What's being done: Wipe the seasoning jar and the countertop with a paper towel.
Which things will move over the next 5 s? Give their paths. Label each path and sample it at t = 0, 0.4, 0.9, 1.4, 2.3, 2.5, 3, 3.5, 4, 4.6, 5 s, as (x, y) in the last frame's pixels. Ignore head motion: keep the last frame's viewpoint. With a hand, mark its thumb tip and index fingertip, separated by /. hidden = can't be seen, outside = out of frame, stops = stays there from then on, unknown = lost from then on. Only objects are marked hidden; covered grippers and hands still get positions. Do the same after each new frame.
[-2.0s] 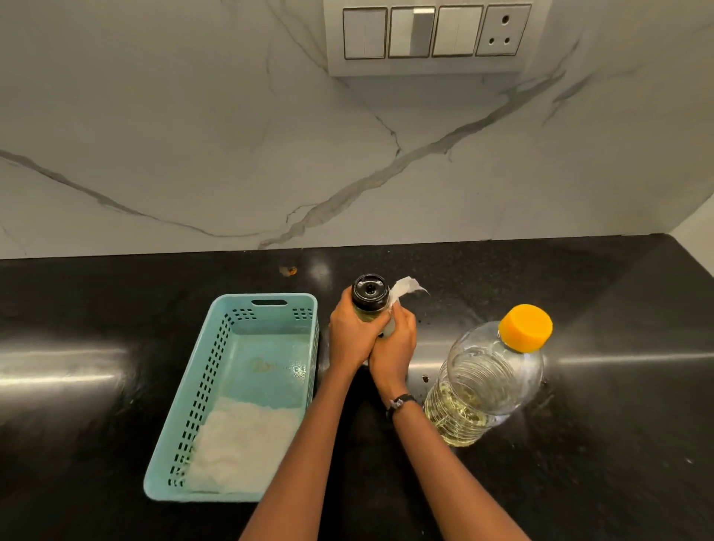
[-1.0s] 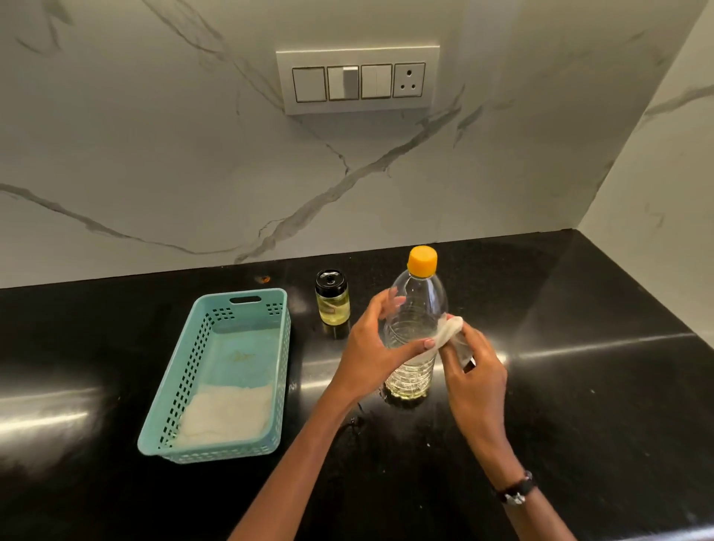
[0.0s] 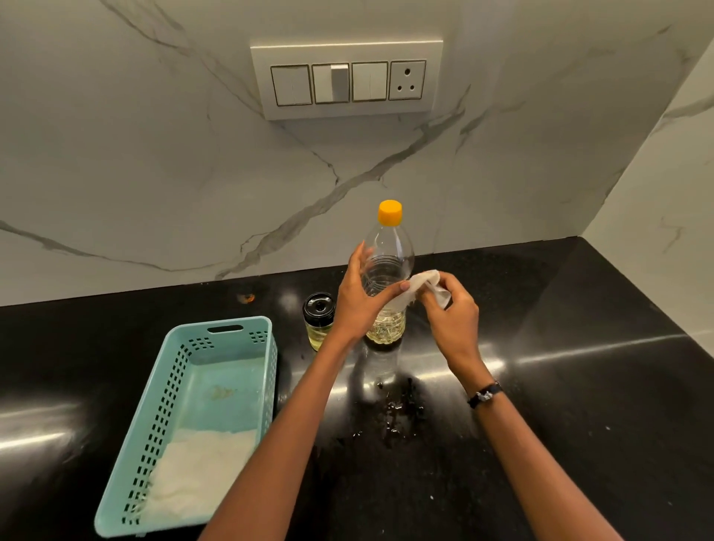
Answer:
crumpled white paper towel: (422, 288) (469, 394) outside outside (489, 519) (479, 454) (467, 422) (449, 399) (428, 393) (392, 383) (347, 414)
left hand: (408, 286)/(364, 244) (393, 390)/(367, 338) outside/(319, 534) outside/(289, 540) outside/(299, 537) outside/(301, 539) outside/(304, 535) stops
right hand: (422, 285)/(422, 274) (474, 396)/(468, 385) outside outside outside/(467, 492) (445, 487)/(461, 436) (438, 448)/(454, 404) (423, 426)/(436, 385) (408, 426)/(416, 381) (370, 413)/(380, 372) (332, 458)/(333, 406)

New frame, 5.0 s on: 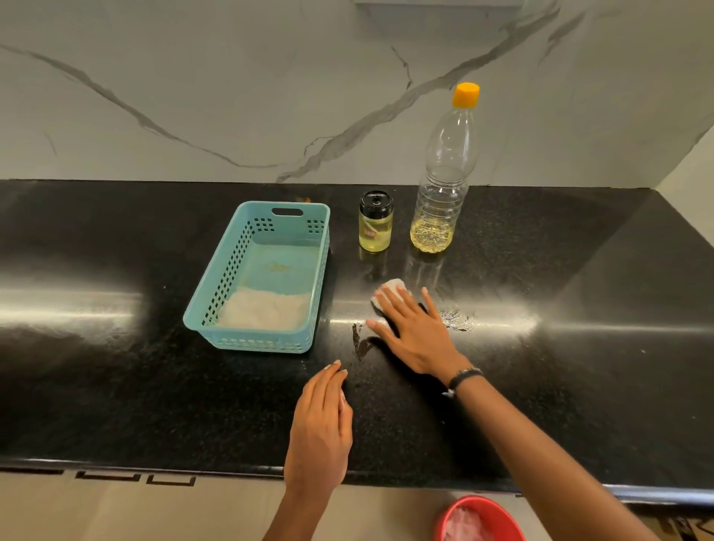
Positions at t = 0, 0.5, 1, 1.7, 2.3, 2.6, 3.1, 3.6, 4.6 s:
crumpled white paper towel: (389, 292) (356, 296) (341, 296) (425, 296) (474, 299) (445, 294) (468, 298) (487, 313) (510, 372)
right hand: (373, 322)/(377, 288) (345, 326)/(341, 295) (334, 322)/(327, 295) (417, 321)/(415, 291) (459, 319)/(463, 292) (429, 317)/(432, 289) (444, 319)/(453, 293) (460, 331)/(471, 304) (497, 394)/(501, 351)

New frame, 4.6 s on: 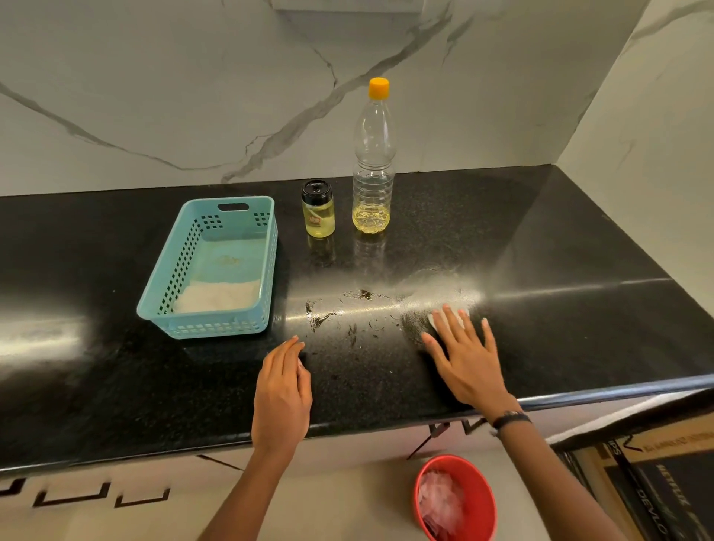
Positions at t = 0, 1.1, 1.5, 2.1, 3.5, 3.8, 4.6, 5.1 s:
crumpled white paper towel: (442, 320) (403, 349) (411, 341) (397, 301) (345, 332) (326, 286) (304, 336) (285, 354)
left hand: (302, 364)/(300, 346) (302, 365)/(301, 348) (303, 365)/(302, 348) (302, 364)/(303, 348) (300, 363)/(301, 346) (300, 363)/(299, 341) (256, 372)/(259, 349) (245, 368)/(248, 345)
right hand: (431, 338)/(435, 307) (380, 380)/(390, 351) (390, 370)/(397, 337) (374, 323)/(383, 295) (344, 354)/(338, 322) (310, 311)/(313, 288) (310, 366)/(296, 336) (284, 391)/(274, 358)

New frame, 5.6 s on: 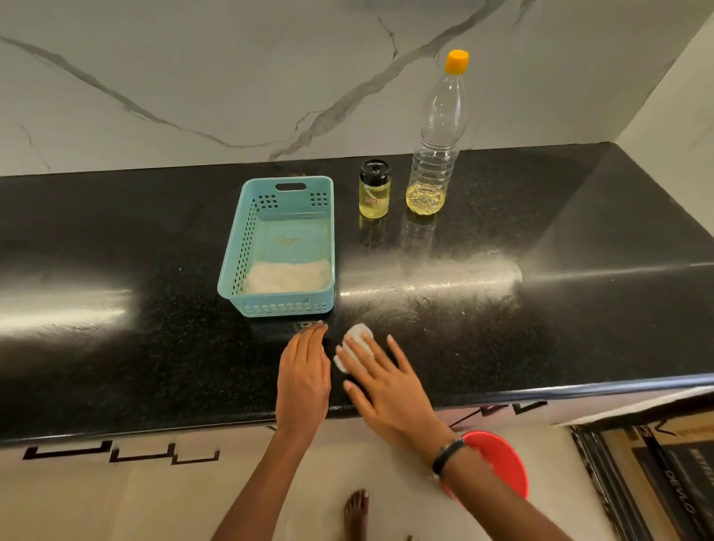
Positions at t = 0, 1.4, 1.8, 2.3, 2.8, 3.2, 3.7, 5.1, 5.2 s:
crumpled white paper towel: (353, 344) (487, 367) (470, 359) (397, 317) (505, 327) (514, 338) (465, 233) (428, 222) (424, 229)
left hand: (322, 349)/(321, 328) (328, 354)/(327, 334) (329, 353)/(328, 335) (328, 353)/(329, 334) (371, 343)/(375, 321) (429, 272)/(423, 244) (460, 142)/(410, 118) (456, 138)/(423, 121) (462, 141)/(427, 119)
right hand: (350, 381)/(344, 347) (484, 404)/(477, 367) (468, 394)/(460, 359) (390, 340)/(389, 307) (493, 354)/(490, 325) (496, 364)/(497, 335) (448, 249)/(453, 231) (415, 242)/(418, 222) (412, 249)/(413, 227)

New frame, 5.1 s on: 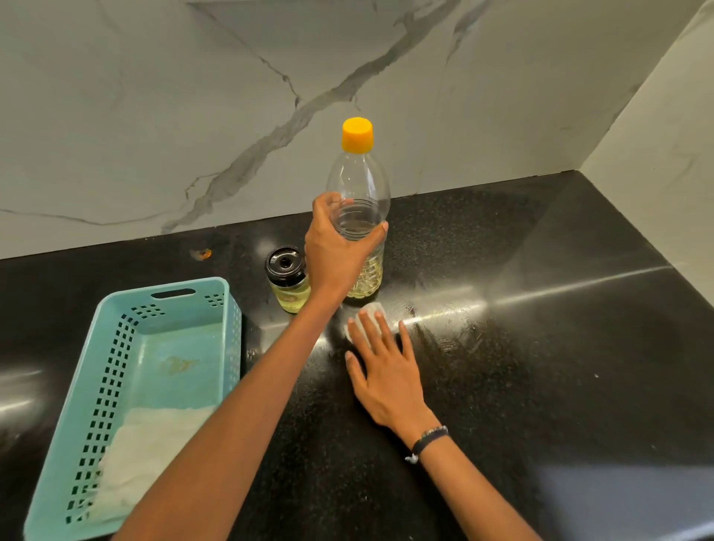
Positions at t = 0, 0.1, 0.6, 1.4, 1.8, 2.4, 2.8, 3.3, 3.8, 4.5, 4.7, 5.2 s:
small glass seasoning jar with black lid: (289, 280) (289, 280) (289, 279) (276, 264) (287, 277) stops
crumpled white paper towel: (365, 319) (360, 331) (334, 307) (305, 302) (346, 312) (378, 334) (268, 358) (340, 344) (404, 356) (303, 443) (377, 390) (399, 426)
left hand: (385, 222)/(340, 197) (393, 227)/(345, 195) (324, 266)/(279, 258) (300, 248)/(267, 247) (312, 262)/(279, 256) (293, 347)/(258, 318) (211, 421)/(201, 374) (221, 431)/(215, 377) (248, 483)/(229, 437) outside/(237, 533) outside/(235, 525) outside/(252, 513)
right hand: (349, 352)/(353, 317) (345, 365)/(347, 327) (316, 341)/(322, 310) (294, 334)/(292, 308) (336, 342)/(334, 313) (355, 364)/(364, 327) (260, 404)/(252, 372) (333, 379)/(324, 346) (382, 390)/(383, 346) (302, 482)/(286, 441) (367, 429)/(357, 385) (380, 471)/(373, 408)

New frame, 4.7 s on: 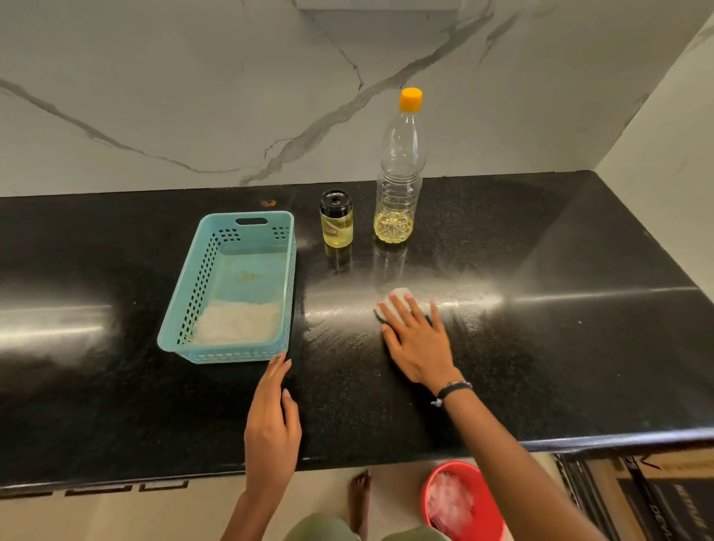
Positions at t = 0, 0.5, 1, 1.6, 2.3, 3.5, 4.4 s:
crumpled white paper towel: (396, 302) (411, 325) (339, 375) (407, 375) (449, 408) (320, 388) (334, 426)
left hand: (289, 394)/(288, 361) (299, 390)/(298, 361) (292, 395)/(294, 364) (292, 398)/(294, 365) (264, 403)/(266, 374) (203, 460)/(202, 425) (296, 454)/(301, 422)
right hand: (386, 327)/(381, 300) (393, 349)/(392, 315) (338, 403)/(325, 371) (387, 404)/(387, 365) (432, 438)/(432, 396) (305, 420)/(306, 382) (320, 466)/(326, 424)

